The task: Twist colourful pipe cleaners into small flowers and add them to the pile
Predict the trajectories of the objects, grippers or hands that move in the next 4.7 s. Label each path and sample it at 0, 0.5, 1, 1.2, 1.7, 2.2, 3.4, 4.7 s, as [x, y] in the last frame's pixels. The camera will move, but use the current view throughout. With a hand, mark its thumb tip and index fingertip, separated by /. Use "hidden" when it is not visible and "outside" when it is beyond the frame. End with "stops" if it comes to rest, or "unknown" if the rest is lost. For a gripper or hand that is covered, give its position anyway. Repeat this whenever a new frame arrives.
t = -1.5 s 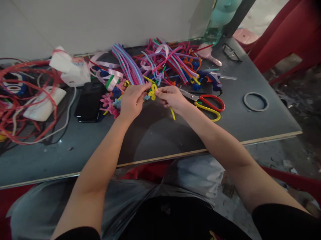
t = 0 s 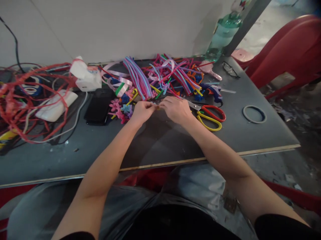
yellow pipe cleaner flower: [157, 107] [159, 101] [157, 102] [154, 100] [160, 102] [158, 101] [163, 113] [160, 106]
left hand: [159, 104]/[156, 110] [160, 99]/[158, 104] [161, 101]/[157, 105] [157, 100]/[156, 103] [162, 104]/[161, 106] [161, 100]/[158, 102] [157, 109]/[161, 110] [160, 104]/[159, 108]
right hand: [161, 104]/[159, 106] [159, 102]/[159, 104] [162, 104]/[159, 106] [164, 103]/[161, 103] [163, 97]/[161, 99] [161, 102]/[156, 104] [160, 109]/[165, 114] [162, 105]/[160, 107]

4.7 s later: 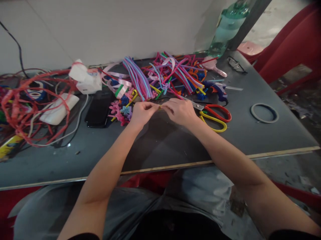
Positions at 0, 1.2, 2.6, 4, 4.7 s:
yellow pipe cleaner flower: [160, 107] [161, 110] [162, 104] [165, 114] [164, 102]
left hand: [160, 105]/[159, 109] [164, 106]/[161, 106] [159, 98]/[158, 97] [163, 109]/[163, 111] [167, 106]/[162, 105]

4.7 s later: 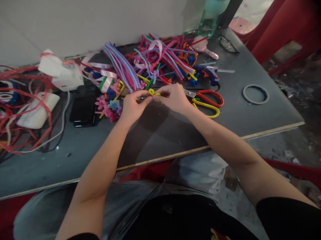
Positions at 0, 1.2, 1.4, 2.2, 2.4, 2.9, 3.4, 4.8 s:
left hand: [155, 96]/[151, 96] [153, 95]/[151, 95] [150, 95]/[152, 93] [150, 98]/[152, 91] [150, 99]/[154, 93] [151, 100]/[154, 95] [152, 96]/[150, 95] [149, 94]/[149, 95]
right hand: [150, 96]/[153, 97] [146, 97]/[153, 102] [147, 92]/[154, 99] [146, 97]/[147, 96] [145, 98]/[148, 98] [149, 101]/[151, 100] [152, 101]/[150, 101] [142, 101]/[149, 106]

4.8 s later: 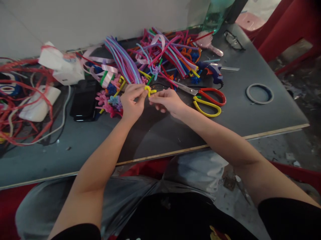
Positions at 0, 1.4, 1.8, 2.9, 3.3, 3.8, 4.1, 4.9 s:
right hand: [142, 97]/[150, 102] [147, 94]/[150, 91] [147, 93]/[151, 98] [149, 82]/[155, 88] [152, 86]/[155, 94] [151, 86]/[150, 86] [152, 92]/[148, 89] [151, 92]/[150, 94]

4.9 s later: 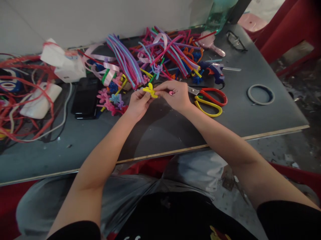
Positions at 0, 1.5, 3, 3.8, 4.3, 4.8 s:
left hand: [153, 89]/[152, 93] [151, 92]/[143, 93] [150, 92]/[149, 98] [145, 85]/[149, 90] [151, 90]/[146, 97] [151, 89]/[151, 90]
right hand: [152, 91]/[152, 93] [150, 81]/[155, 96] [152, 91]/[153, 93] [150, 87]/[153, 90] stops

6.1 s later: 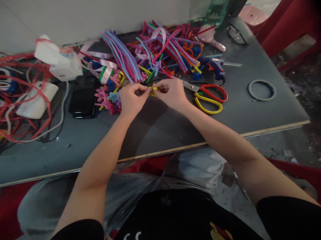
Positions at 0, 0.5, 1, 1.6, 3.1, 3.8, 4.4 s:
yellow pipe cleaner flower: [153, 90] [156, 90] [153, 91] [151, 92] [150, 85] [149, 86] [150, 88]
left hand: [151, 87]/[147, 91] [151, 86]/[153, 87] [157, 93]/[154, 88] [152, 93]/[153, 85] [146, 86]/[147, 86] [145, 87]/[148, 87] [143, 88]/[145, 86]
right hand: [150, 91]/[151, 90] [150, 88]/[152, 90] [148, 88]/[151, 95] [153, 86]/[153, 89] [150, 87]/[150, 88] [150, 91]/[150, 84] [157, 86]/[150, 81]

